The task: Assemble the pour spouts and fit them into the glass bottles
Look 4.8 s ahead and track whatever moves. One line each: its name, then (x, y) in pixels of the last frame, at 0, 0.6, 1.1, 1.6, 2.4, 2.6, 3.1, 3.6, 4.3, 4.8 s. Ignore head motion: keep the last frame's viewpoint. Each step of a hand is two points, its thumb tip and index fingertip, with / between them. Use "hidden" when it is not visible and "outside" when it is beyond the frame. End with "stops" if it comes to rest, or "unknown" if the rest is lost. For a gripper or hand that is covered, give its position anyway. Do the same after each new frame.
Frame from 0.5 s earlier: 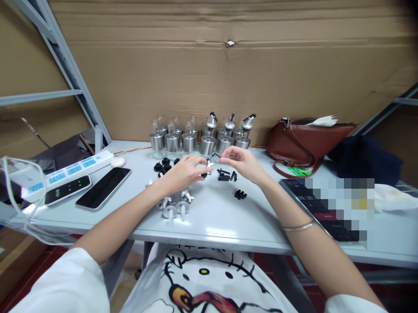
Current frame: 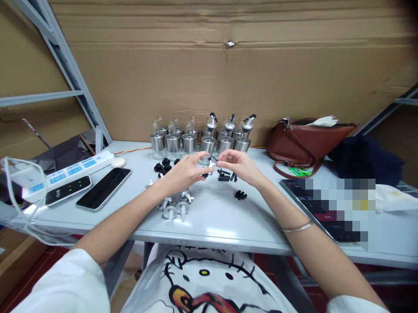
left hand: (203, 176)/(213, 170) (207, 177)/(213, 169) (204, 177)/(212, 169) (206, 177)/(212, 169) (206, 177)/(213, 169) (206, 178)/(213, 169) (206, 178)/(213, 169) (207, 178)/(214, 168) (208, 178)/(215, 169) (211, 180)/(218, 172)
right hand: (215, 164)/(219, 162) (216, 165)/(217, 162) (216, 165)/(215, 162) (219, 156)/(218, 156) (220, 154)/(217, 156) (221, 152)/(222, 165) (216, 158)/(215, 159) (214, 164)/(216, 160) (217, 160)/(216, 158) (220, 162)/(211, 166)

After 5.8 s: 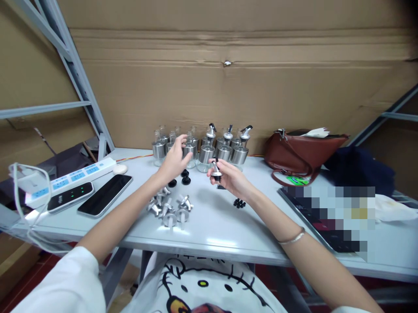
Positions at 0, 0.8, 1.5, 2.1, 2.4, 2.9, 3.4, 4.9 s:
silver pour spout with black stopper: (216, 173) (235, 164) (233, 157) (218, 166) (217, 167) (217, 165) (217, 166) (214, 172)
black spout lever: (216, 162) (230, 154) (238, 148) (229, 152) (225, 155) (222, 153) (222, 152) (217, 159)
glass bottle with steel sleeve: (189, 154) (193, 144) (210, 194) (208, 198) stops
left hand: (191, 153)/(189, 136) (194, 132)/(194, 123) (218, 182)/(219, 170) (217, 191)/(211, 156) (218, 191)/(218, 158) (218, 190)/(214, 156) (217, 189)/(214, 160) (215, 189)/(212, 170)
right hand: (217, 162)/(212, 163) (237, 149)/(226, 151) (232, 160)/(235, 150) (220, 182)/(218, 162) (234, 176)/(219, 165) (216, 182)/(213, 162) (216, 181)/(212, 165) (214, 180)/(214, 172)

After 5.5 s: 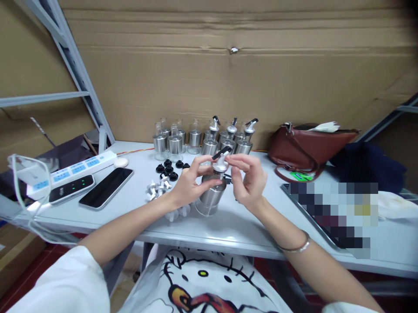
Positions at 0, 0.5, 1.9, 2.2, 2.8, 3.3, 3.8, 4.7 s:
silver pour spout with black stopper: (221, 165) (196, 117) (194, 125) stops
black spout lever: (223, 151) (195, 105) (194, 118) stops
glass bottle with steel sleeve: (211, 192) (197, 144) (193, 146) stops
silver pour spout: hidden hidden (183, 193) (186, 193) (202, 176) (206, 176) (209, 171) (202, 167)
left hand: (220, 185)/(215, 161) (202, 131)/(194, 118) (189, 192)/(194, 187) (181, 195)/(191, 191) (203, 182)/(196, 179) (199, 176)/(200, 180) (208, 189)/(211, 178) (206, 183)/(205, 173)
right hand: (233, 168)/(231, 157) (248, 155)/(242, 147) (223, 165)/(214, 167) (225, 164)/(216, 166) (208, 176)/(209, 175) (208, 174)/(210, 173) (213, 169)/(214, 171) (242, 193)/(240, 195)

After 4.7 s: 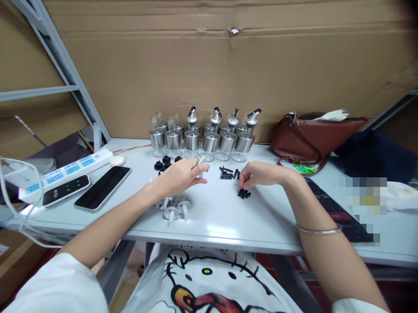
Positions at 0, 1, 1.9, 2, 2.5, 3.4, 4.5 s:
silver pour spout: (202, 163) (211, 175) (214, 177) (213, 177) (215, 178) (219, 162) (219, 174)
small black spout tip: (242, 190) (218, 175) (220, 174) (220, 174) hidden hidden hidden
black ribbed stopper: (178, 160) (178, 160) (178, 160) (178, 160) (178, 160) (178, 161) (205, 163)
left hand: (206, 180)/(206, 169) (213, 192)/(213, 184) (211, 195)/(219, 185) (212, 195)/(219, 185) (212, 197)/(220, 186) (179, 161)/(184, 162) (195, 163)/(197, 169)
right hand: (244, 188)/(241, 190) (217, 171)/(223, 170) (221, 170)/(206, 169) (222, 171)/(208, 171) (222, 171)/(212, 175) (221, 153)/(221, 157) (217, 165)/(215, 162)

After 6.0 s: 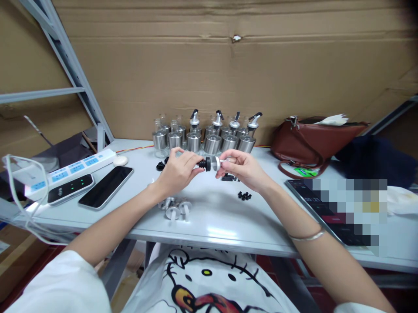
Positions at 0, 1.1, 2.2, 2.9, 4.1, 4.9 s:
silver pour spout: (217, 163) (214, 168) (208, 169) (211, 167) (209, 167) (207, 174)
black ribbed stopper: (205, 164) (206, 168) (205, 173) (208, 169) (209, 172) (208, 178)
left hand: (203, 168)/(202, 161) (206, 173)/(206, 168) (211, 182)/(197, 177) (204, 171)/(202, 174) (205, 177)/(199, 168) (204, 185)/(204, 172)
right hand: (221, 163)/(220, 162) (216, 172)/(223, 169) (211, 166)/(206, 164) (210, 172)/(205, 163) (212, 179)/(204, 169) (213, 186)/(205, 176)

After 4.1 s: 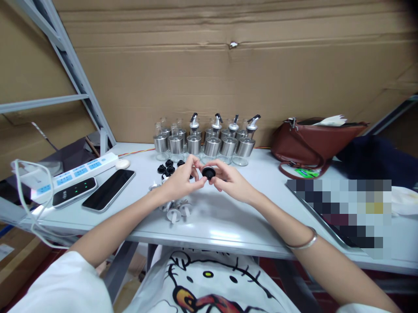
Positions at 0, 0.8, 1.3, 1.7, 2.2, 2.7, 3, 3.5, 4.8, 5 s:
silver pour spout: (209, 170) (207, 176) (208, 176) (206, 177) (207, 166) (205, 169) (205, 170) (203, 176) (203, 172) (203, 172)
black ribbed stopper: (208, 174) (207, 180) (207, 181) (206, 182) (207, 172) (205, 175) (205, 177) (201, 182) (195, 175) (195, 175)
black spout lever: hidden hidden hidden hidden hidden hidden hidden (237, 177) (216, 174) (214, 177)
left hand: (205, 179)/(199, 170) (204, 187)/(204, 174) (204, 188)/(203, 178) (203, 188)/(202, 176) (203, 179)/(202, 165) (206, 183)/(206, 170) (203, 182)/(204, 174) (197, 186)/(201, 181) (193, 180)/(200, 175) (193, 179)/(200, 175)
right hand: (212, 181)/(204, 171) (213, 188)/(205, 178) (214, 188)/(205, 180) (212, 190)/(204, 180) (209, 178)/(208, 168) (210, 178)/(217, 173) (209, 179)/(215, 175) (232, 162)/(228, 164) (217, 168)/(220, 166) (213, 171)/(217, 169)

